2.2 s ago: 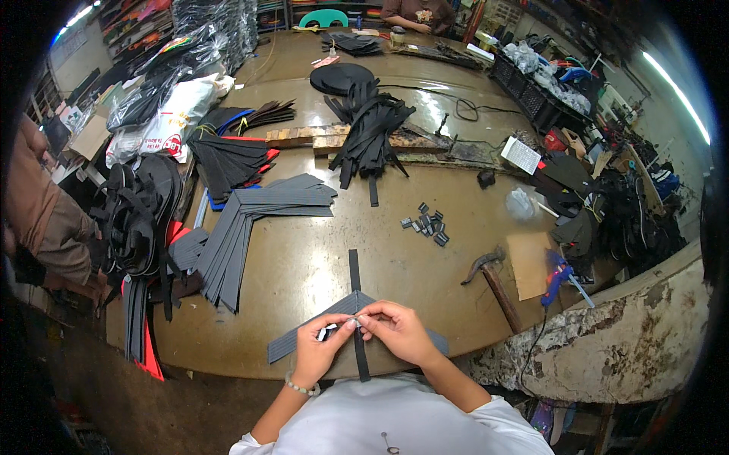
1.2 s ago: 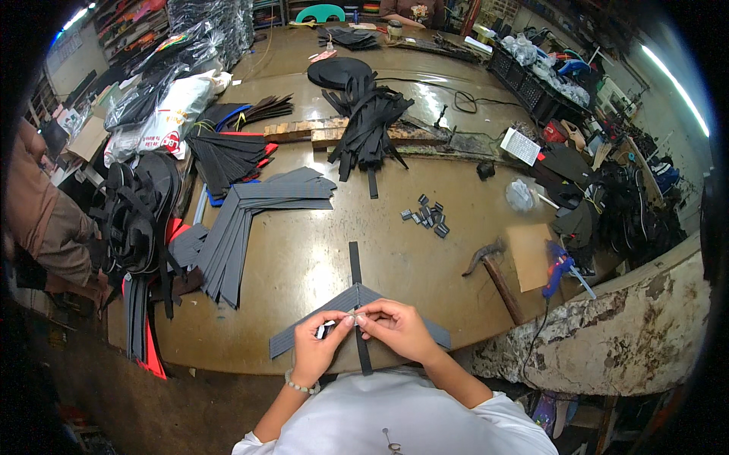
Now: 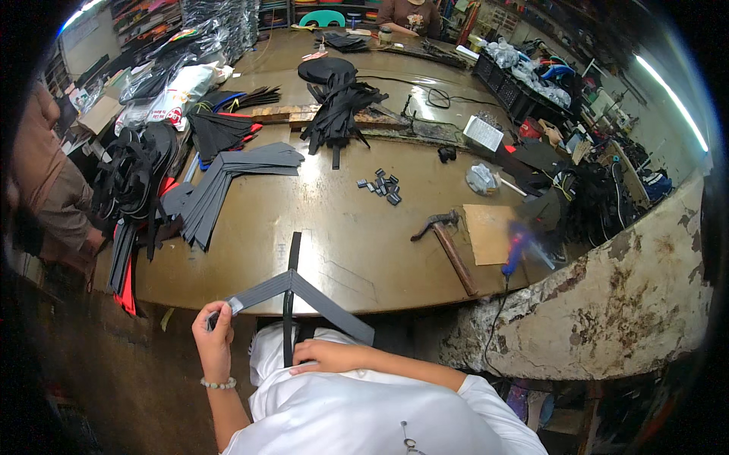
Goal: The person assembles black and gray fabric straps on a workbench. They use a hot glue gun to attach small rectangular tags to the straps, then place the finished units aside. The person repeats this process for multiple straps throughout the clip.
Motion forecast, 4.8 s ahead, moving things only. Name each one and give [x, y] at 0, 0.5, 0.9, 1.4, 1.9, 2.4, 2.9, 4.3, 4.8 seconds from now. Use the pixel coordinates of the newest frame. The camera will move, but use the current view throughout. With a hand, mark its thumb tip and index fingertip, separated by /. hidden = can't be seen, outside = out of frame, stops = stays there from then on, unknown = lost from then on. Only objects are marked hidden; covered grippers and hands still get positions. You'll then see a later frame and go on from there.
gray V-shaped strap: [292, 281] [292, 281] [302, 253] [315, 239] [301, 222] stops
black webbing strip: [288, 303] [288, 303] [299, 275] [312, 255] [312, 255] [312, 255] [312, 255] [316, 261] [304, 276]
small rectangular tag: [235, 305] [266, 283] [278, 261] [291, 251] [300, 258] [309, 270] [314, 244] stops
small white folded tags: [212, 322] [243, 294] [254, 270] [263, 260] [271, 268] [278, 279] [295, 252] [303, 254] [303, 253]
left hand: [226, 306]/[228, 308] [258, 282]/[256, 283] [271, 262]/[268, 265] [282, 253]/[283, 256] [296, 261]/[295, 257] [302, 272]/[299, 271] [309, 247]/[303, 247] [311, 249]/[308, 247] [311, 247]/[309, 245]
right hand: [295, 368]/[293, 364] [315, 356]/[310, 368] [343, 287]/[346, 280] [347, 259]/[348, 250] [306, 261]/[304, 260] [316, 270]/[314, 271] [319, 243]/[325, 246] [325, 279]/[342, 271] [321, 284]/[315, 267]

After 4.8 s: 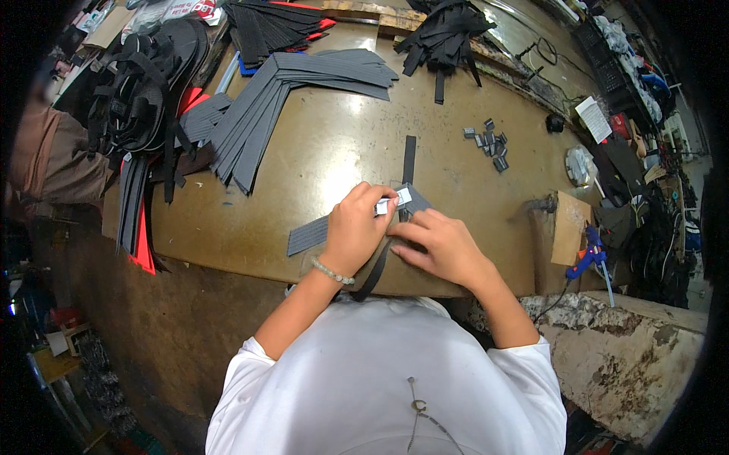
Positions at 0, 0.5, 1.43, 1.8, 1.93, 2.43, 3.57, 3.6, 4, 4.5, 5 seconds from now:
gray V-shaped strap: [416, 198] [410, 202] [422, 201] [422, 198] [422, 201] [419, 203] [440, 259] [437, 261] [425, 260] [422, 254] [404, 228]
black webbing strip: [386, 246] [426, 216] [406, 153] [413, 141] [412, 144] [411, 144] [464, 207] [462, 206] [447, 210] [438, 202] [424, 182]
small rectangular tag: [403, 196] [402, 196] [394, 197] [391, 198] [389, 198] [390, 198] [428, 245] [426, 247] [420, 247] [413, 247] [393, 222]
small white folded tags: [382, 207] [381, 207] [379, 209] [379, 210] [365, 214] [359, 215] [402, 241] [397, 244] [403, 245] [389, 243] [127, 165]
claw hammer: [544, 237] [544, 237] [544, 237] [544, 237] [544, 237] [522, 223] [534, 235] stops
left hand: [395, 202]/[391, 198] [394, 202]/[390, 197] [401, 209]/[400, 190] [386, 206]/[394, 186] [378, 207]/[381, 190] [371, 211]/[371, 196] [425, 251]/[417, 236] [422, 253]/[414, 238] [421, 257]/[410, 243] [402, 249]/[395, 243] [149, 140]/[142, 139]
right hand: [399, 251]/[397, 231] [414, 194]/[414, 181] [425, 133]/[424, 125] [404, 235]/[402, 209] [402, 231]/[398, 205] [510, 220]/[509, 225] [432, 237]/[429, 222] [430, 237]/[426, 225] [429, 245]/[431, 243] [427, 242]/[425, 237] [424, 235]/[421, 225]

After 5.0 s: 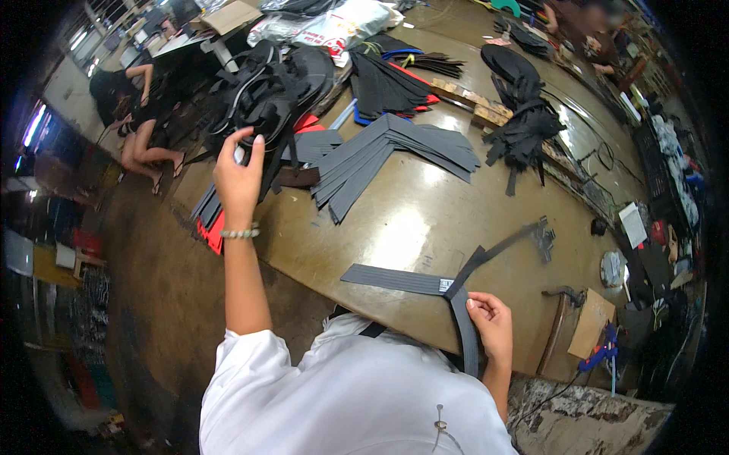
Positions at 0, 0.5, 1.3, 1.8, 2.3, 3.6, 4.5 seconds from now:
gray V-shaped strap: [454, 291] [456, 280] [425, 264] [397, 235] [390, 227] stops
black webbing strip: [478, 259] [468, 248] [435, 231] [406, 203] [397, 187] stops
small rectangular tag: [445, 286] hidden hidden hidden hidden [376, 219] [376, 219]
small white folded tags: [239, 152] [417, 263] [393, 255] [359, 229] [469, 137] [426, 320] [433, 321]
black webbing strip: hidden hidden hidden hidden hidden [462, 297] [500, 297]
left hand: [268, 142]/[259, 138] [442, 278]/[437, 268] [413, 263]/[406, 257] [379, 232]/[370, 224] [479, 144]/[468, 137] [444, 323]/[439, 319] [446, 324]/[448, 308]
right hand: [467, 303]/[467, 294] [466, 288]/[462, 281] [469, 310]/[474, 288] [470, 310]/[473, 292] [467, 305]/[469, 290] [519, 180]/[504, 179] [508, 286]/[500, 286]

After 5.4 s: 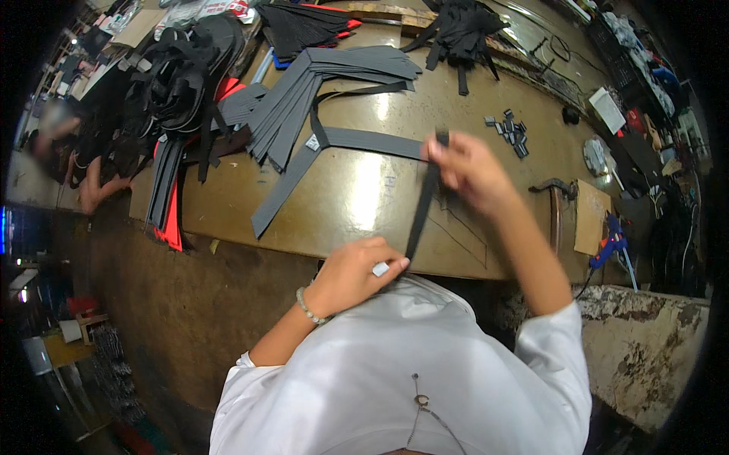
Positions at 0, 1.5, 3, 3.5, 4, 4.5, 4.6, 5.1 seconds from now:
small white folded tags: [380, 268] hidden [287, 71] [314, 111] [354, 263] stops
blue hot glue gun: [613, 242] [506, 197] [610, 223] stops
black webbing strip: [428, 191] [400, 176] [405, 166] [405, 166] [407, 172] [404, 155] stops
gray V-shaped strap: hidden hidden [308, 61] [414, 82] [409, 130] [407, 162] [398, 175] [399, 175]
left hand: [403, 267]/[395, 262] [387, 248]/[390, 223] [300, 70]/[284, 66] [356, 104]/[343, 80] [381, 278]/[389, 262] [383, 271]/[387, 261] stops
right hand: [432, 152]/[425, 147] [515, 211]/[528, 185] [595, 240]/[593, 262] [444, 104]/[468, 47] [413, 130]/[416, 124] [408, 159]/[416, 150] [401, 171]/[409, 163] [399, 175]/[406, 165]

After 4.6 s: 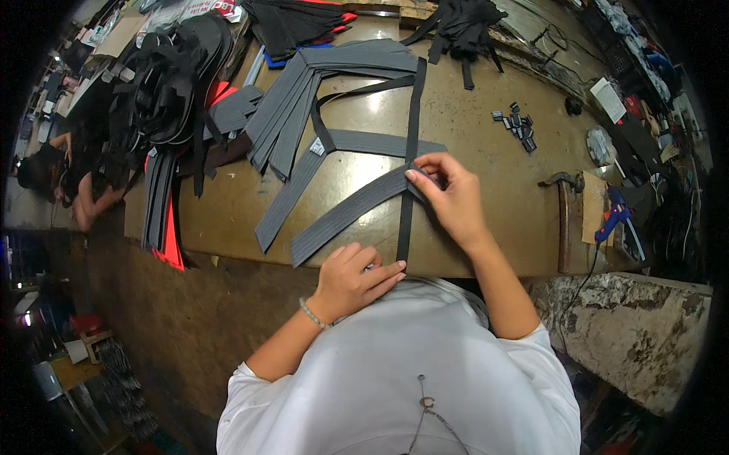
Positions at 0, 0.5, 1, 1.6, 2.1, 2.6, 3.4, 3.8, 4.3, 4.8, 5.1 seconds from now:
small white folded tags: [370, 268] [368, 269] hidden hidden hidden hidden hidden [400, 228] [375, 209] [340, 216] [338, 204]
blue hot glue gun: [616, 214] [616, 214] [616, 214] [499, 178] [482, 198] [617, 218] stops
black webbing strip: [411, 156] [410, 156] [433, 166] stops
gray V-shaped strap: [409, 177] [409, 176] [418, 181] [431, 190] [431, 189] [433, 190] stops
small rectangular tag: hidden hidden hidden hidden hidden hidden [505, 106] [438, 212] [417, 200] [378, 204] [373, 190]
left hand: [397, 276]/[402, 266] [398, 276]/[400, 267] [399, 199]/[409, 183] [413, 204]/[415, 187] [414, 202]/[416, 186] [413, 205]/[415, 190] [418, 204]/[419, 188] [436, 227]/[430, 219] [412, 202]/[404, 208] [374, 204]/[365, 212] [372, 188]/[365, 194]
right hand: [412, 173]/[419, 164] [409, 177]/[415, 166] [559, 200]/[570, 198] [507, 190]/[517, 169] [478, 214]/[490, 192] [613, 217]/[612, 230] [504, 106]/[501, 102] [450, 225]/[444, 200] [633, 417]/[622, 433] unknown

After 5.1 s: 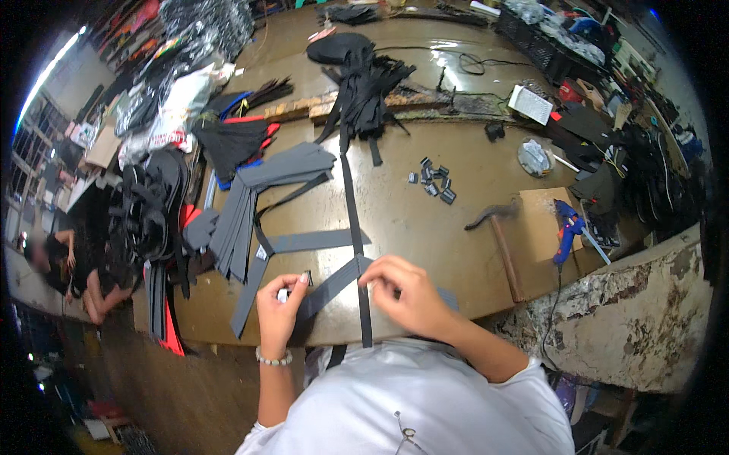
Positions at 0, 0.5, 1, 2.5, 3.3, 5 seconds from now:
small white folded tags: [282, 295] [330, 277] [340, 277] hidden hidden [350, 288]
black webbing strip: [358, 247] [358, 247] [358, 247] [356, 231] [354, 231] [382, 240]
gray V-shaped strap: [359, 266] [363, 263] [363, 263] [368, 264] [363, 267] [386, 280]
small rectangular tag: [308, 279] [355, 268] [357, 267] hidden hidden hidden
left hand: [305, 278]/[304, 283] [349, 268]/[342, 273] [357, 268]/[346, 265] [367, 273]/[360, 256] [349, 276]/[349, 266] [369, 284]/[361, 273]
right hand: [370, 293]/[363, 290] [387, 288]/[383, 280] [387, 289]/[383, 280] [369, 229]/[384, 225] [461, 245]/[471, 226] [381, 289]/[382, 291]

